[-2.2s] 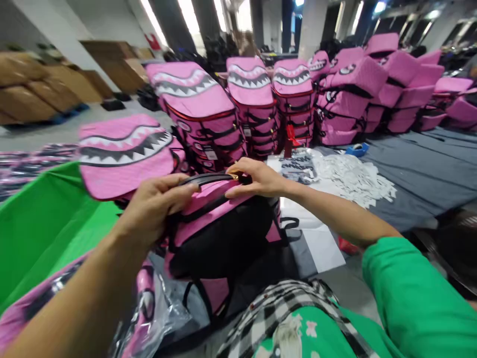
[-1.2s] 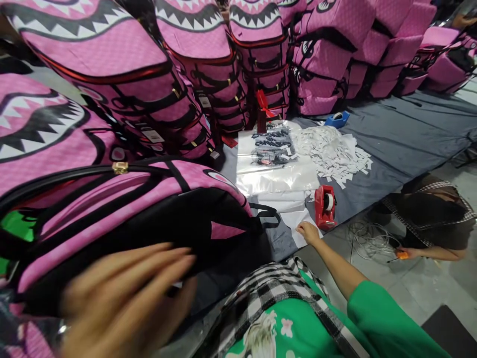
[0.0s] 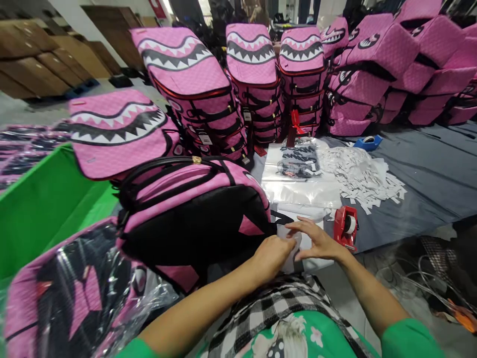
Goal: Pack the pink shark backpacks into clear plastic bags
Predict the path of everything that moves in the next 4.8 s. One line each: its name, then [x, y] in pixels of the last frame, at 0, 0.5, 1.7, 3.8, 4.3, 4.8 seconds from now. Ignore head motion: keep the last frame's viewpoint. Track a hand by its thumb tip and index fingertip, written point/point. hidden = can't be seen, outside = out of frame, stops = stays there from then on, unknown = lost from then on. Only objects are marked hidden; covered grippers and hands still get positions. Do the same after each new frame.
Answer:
pink and black shark backpack: [194, 219] [194, 219] [184, 223] [185, 262] [193, 272] [208, 275]
left hand: [287, 256]/[291, 252] [108, 249]/[134, 244] [126, 207]/[147, 205] unknown
right hand: [295, 260]/[286, 230] [235, 201]/[234, 199] [173, 177]/[149, 184] [217, 277]/[209, 244] [224, 315]/[228, 273] [240, 334]/[248, 276]

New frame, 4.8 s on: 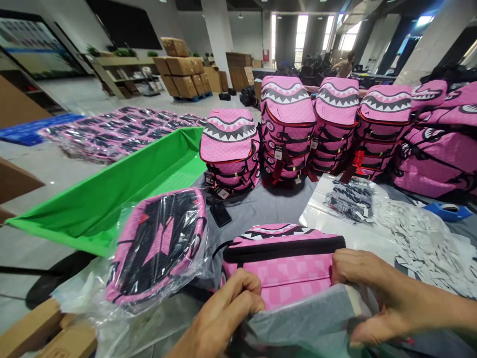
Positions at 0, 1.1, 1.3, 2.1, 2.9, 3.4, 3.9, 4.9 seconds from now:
pink and black shark backpack: [285, 278] [287, 259] [282, 262] [293, 297] [282, 298] [277, 301] [285, 324] [279, 347]
white translucent wrapping sheet: [302, 326] [290, 224] [291, 226] [297, 267] [300, 333] [300, 331] [303, 347] [298, 347]
left hand: [269, 339]/[257, 327] [270, 247]/[261, 235] [253, 221]/[255, 222] [270, 271]/[256, 264] [250, 327]/[257, 319] [238, 322]/[253, 318] [237, 332]/[247, 334] [270, 320]/[274, 344]
right hand: [351, 355]/[343, 303] [310, 227]/[323, 224] [323, 267]/[321, 236] [331, 295]/[333, 274] [341, 311]/[340, 289] [310, 287]/[293, 288] [309, 314]/[317, 314] [323, 304]/[336, 304]

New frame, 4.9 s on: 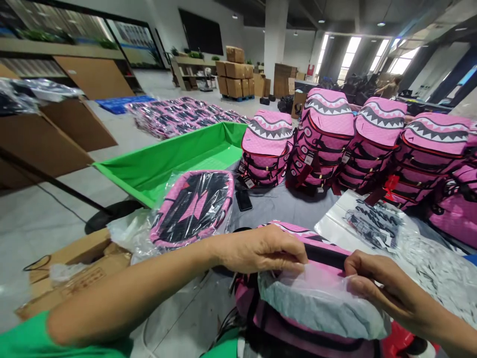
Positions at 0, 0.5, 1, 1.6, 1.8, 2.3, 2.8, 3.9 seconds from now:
pink and black shark backpack: [306, 298] [302, 296] [305, 287] [303, 281] [304, 279] [304, 262] [312, 252] [321, 251]
white translucent wrapping sheet: [322, 303] [324, 300] [315, 297] [310, 319] [305, 314] [306, 290] [312, 252] [331, 219]
left hand: [305, 272]/[305, 291] [308, 268]/[303, 275] [300, 249]/[293, 262] [283, 310]/[270, 302] [277, 311]/[264, 300] [274, 280]/[265, 285] [287, 233]/[286, 234] [357, 243]/[329, 233]
right hand: [349, 278]/[357, 290] [355, 280]/[362, 295] [342, 286]/[353, 305] outside/[355, 326] [338, 350]/[359, 331] [354, 297]/[357, 309] [360, 268]/[358, 281] [331, 222]/[325, 204]

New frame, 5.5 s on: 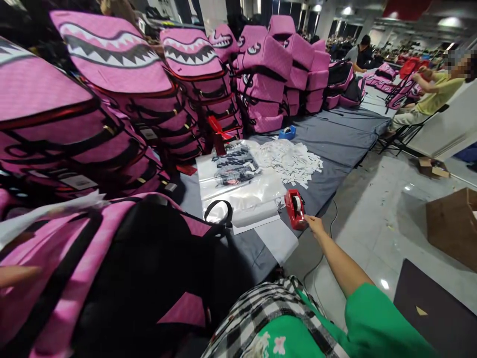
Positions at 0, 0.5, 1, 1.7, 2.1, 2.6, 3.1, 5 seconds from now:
pink and black shark backpack: hidden hidden [145, 298] [135, 328] [131, 339] [138, 345] [127, 346] [55, 304]
white translucent wrapping sheet: hidden hidden [54, 268] [76, 283] [78, 291] [99, 298] [32, 315] outside
piece of clear tape: [303, 216] [302, 229] [256, 220] [93, 248] [92, 256] [106, 254] outside hidden
right hand: [305, 214]/[306, 218] [301, 223]/[303, 228] [260, 222]/[265, 229] [55, 256]/[137, 244] [48, 274]/[133, 252] [28, 296]/[127, 265] [44, 269]/[147, 271] [276, 242]/[277, 244]

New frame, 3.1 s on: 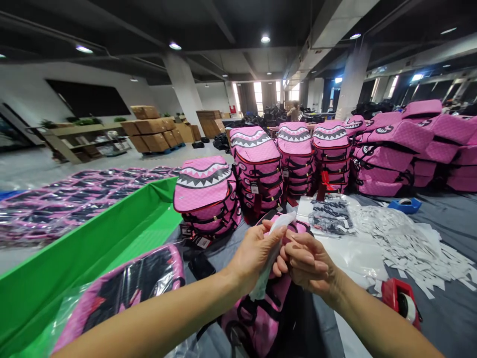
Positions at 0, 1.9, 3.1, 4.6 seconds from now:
pink and black shark backpack: [265, 298] [246, 247] stops
white translucent wrapping sheet: [272, 249] [234, 219] stops
white translucent wrapping sheet: [358, 338] [355, 327] [366, 301] [280, 306]
left hand: [296, 226]/[286, 237] [309, 349]/[314, 328] [348, 337]/[348, 323] [226, 275]/[230, 284]
right hand: [296, 235]/[308, 262] [352, 339]/[353, 344] [364, 268]/[364, 270] [298, 283]/[288, 285]

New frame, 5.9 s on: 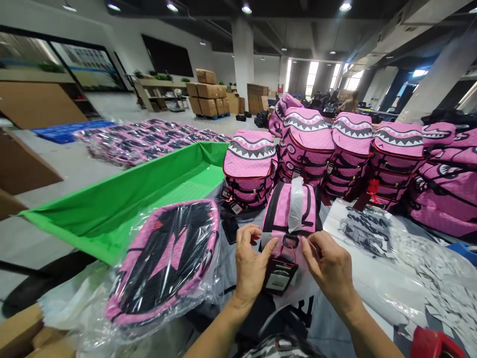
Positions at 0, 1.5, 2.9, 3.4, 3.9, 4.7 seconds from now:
white translucent wrapping sheet: [287, 249] [305, 276] [287, 272] [287, 270] [286, 249] [288, 267]
left hand: [277, 235]/[262, 234] [283, 225]/[281, 234] [275, 232]/[275, 235] [271, 231]/[271, 233] [279, 239]/[282, 240] [282, 222]/[281, 234]
right hand: [306, 238]/[309, 251] [316, 231]/[322, 244] [296, 233]/[280, 231] [289, 233]/[279, 230] [283, 231]/[278, 225] [294, 231]/[291, 233]

